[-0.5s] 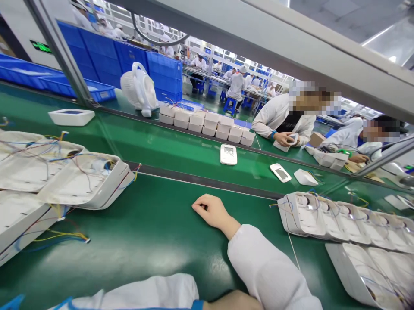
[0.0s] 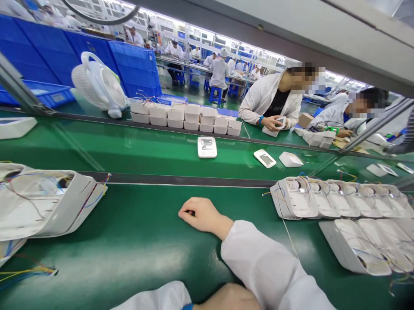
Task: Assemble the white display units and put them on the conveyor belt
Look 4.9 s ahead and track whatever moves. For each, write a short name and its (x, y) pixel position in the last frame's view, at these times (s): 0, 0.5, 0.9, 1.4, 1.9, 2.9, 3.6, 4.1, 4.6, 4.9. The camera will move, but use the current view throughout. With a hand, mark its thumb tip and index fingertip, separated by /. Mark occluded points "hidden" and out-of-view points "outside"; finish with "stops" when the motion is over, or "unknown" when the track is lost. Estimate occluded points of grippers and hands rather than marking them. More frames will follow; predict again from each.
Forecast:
white display panel with circuit board: (265, 158) (265, 158) (265, 158) (247, 155) (214, 177) (209, 205) (192, 201) (233, 231) (227, 223) (235, 223)
white base housing with wires: (290, 160) (290, 160) (290, 160) (290, 160) (290, 160) (256, 156) (230, 192) (247, 246) stops
right hand: (181, 213)/(180, 217) (177, 215)/(181, 216) (190, 195)/(198, 204) (241, 161)/(246, 155) (231, 177)/(223, 173) (240, 164)/(244, 154) (247, 186)/(246, 194) (246, 213)/(247, 221) (239, 215)/(236, 215) (238, 216)/(237, 222)

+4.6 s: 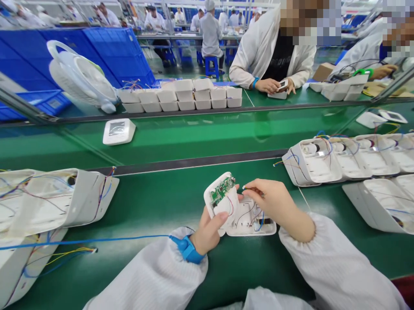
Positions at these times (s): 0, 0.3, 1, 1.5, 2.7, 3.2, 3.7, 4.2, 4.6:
white display panel with circuit board: (222, 201) (230, 201) (233, 205) (234, 208) (233, 211) stops
left hand: (225, 212)/(231, 193) (228, 214)/(234, 195) (232, 219)/(232, 201) (231, 223)/(232, 201) (231, 222)/(234, 203) (232, 220)/(236, 200) stops
right hand: (246, 190)/(243, 191) (244, 191)/(245, 197) (240, 202)/(246, 209) (239, 207)/(236, 181) (239, 208)/(236, 183) (237, 205)/(239, 184) (241, 203)/(236, 181) (236, 200)/(235, 179) (240, 205)/(238, 179)

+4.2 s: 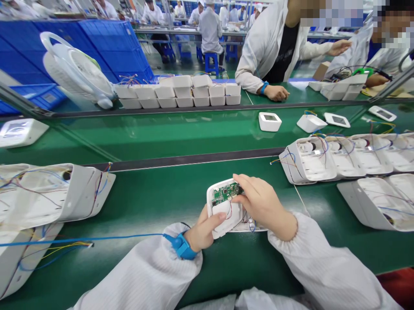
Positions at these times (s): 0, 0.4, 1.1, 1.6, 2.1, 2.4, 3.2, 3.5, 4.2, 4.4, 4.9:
white display panel with circuit board: (224, 205) (226, 206) (235, 191) (223, 197) (219, 197) (216, 195) (221, 196) stops
white base housing with wires: (246, 221) (246, 221) (246, 221) (246, 221) (246, 221) (246, 221) (246, 221) (246, 221) (246, 221) (247, 213) (246, 216)
left hand: (225, 214)/(231, 196) (225, 216)/(234, 197) (246, 220)/(231, 178) (236, 224)/(226, 181) (222, 224)/(226, 184) (216, 217)/(226, 186) (220, 218)/(232, 188) (220, 216)/(231, 188) (224, 214)/(233, 186) (222, 214)/(229, 185) (225, 215)/(231, 184)
right hand: (231, 197)/(230, 177) (235, 202)/(233, 176) (238, 202)/(235, 205) (244, 199)/(243, 204) (232, 197)/(234, 198) (232, 196)/(232, 197) (234, 198)/(233, 201) (234, 198)/(232, 201) (234, 198)/(235, 200) (246, 195)/(244, 192) (242, 217)/(238, 220)

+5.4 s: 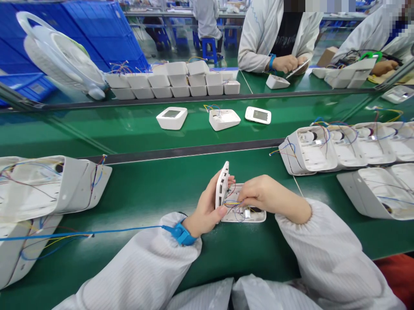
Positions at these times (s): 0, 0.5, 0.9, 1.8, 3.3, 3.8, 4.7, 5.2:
white display panel with circuit board: (223, 188) (223, 188) (223, 187) (246, 202) (240, 202) (232, 188) (213, 186) (222, 118)
white base housing with wires: (243, 206) (243, 206) (243, 206) (256, 209) (237, 187) (229, 182) (217, 176) (224, 125)
left hand: (226, 210)/(226, 172) (227, 210)/(226, 171) (227, 209)/(226, 171) (241, 221)/(252, 185) (232, 190)/(234, 188) (220, 179)/(224, 177) (226, 181)/(216, 167) (152, 130)/(141, 122)
right hand: (239, 202)/(239, 207) (244, 201)/(242, 204) (240, 205)/(233, 204) (246, 191)/(239, 193) (236, 175)/(240, 175) (233, 173)/(236, 167) (230, 181)/(228, 170) (233, 111)/(234, 111)

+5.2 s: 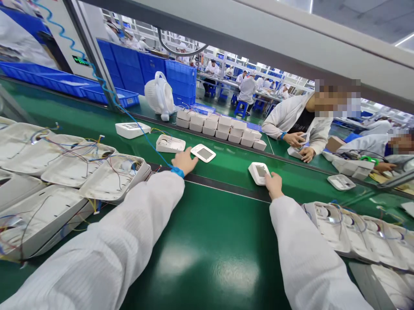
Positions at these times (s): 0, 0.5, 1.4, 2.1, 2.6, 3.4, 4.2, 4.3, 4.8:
white display panel with circuit board: (261, 172) (251, 168) stops
white base housing with wires: (257, 176) (248, 171) stops
white display panel with circuit board: (203, 153) (204, 153) (275, 205) (250, 236) (251, 242) (250, 242) (250, 246) (250, 246) (257, 250)
white base housing with wires: (170, 144) (168, 142) (268, 269) (282, 271) stops
left hand: (198, 158)/(192, 150) (183, 152)/(175, 151) (240, 283)/(233, 267) (238, 227)/(252, 220) (249, 256)/(255, 235) (250, 256)/(253, 238) (252, 259)/(252, 244) (252, 260)/(252, 245) (254, 265)/(255, 247)
right hand: (263, 167)/(263, 166) (199, 160)/(201, 158) (283, 219)/(280, 210) (288, 234)/(275, 235) (273, 266)/(270, 261) (261, 235)/(259, 239) (258, 244)/(258, 251) (258, 244)/(258, 250) (258, 251)/(258, 224)

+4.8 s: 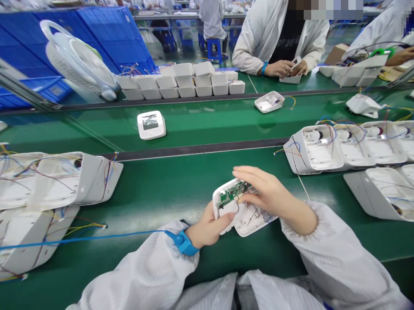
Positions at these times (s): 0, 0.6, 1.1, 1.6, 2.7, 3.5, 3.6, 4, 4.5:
white display panel with circuit board: (230, 201) (231, 195) (236, 192) (227, 192) (218, 191) (229, 194) (228, 193) (224, 189) (232, 198)
left hand: (235, 212)/(239, 195) (238, 205)/(240, 198) (247, 219)/(236, 175) (234, 220)/(227, 176) (218, 220)/(228, 184) (233, 221)/(234, 179) (232, 220)/(234, 178) (228, 217)/(234, 181) (240, 226)/(231, 178)
right hand: (237, 199)/(232, 175) (238, 194)/(236, 172) (236, 203)/(235, 208) (243, 186)/(243, 189) (234, 195)/(232, 196) (237, 192)/(238, 198) (236, 192)/(237, 197) (247, 216)/(248, 219) (240, 203)/(240, 204)

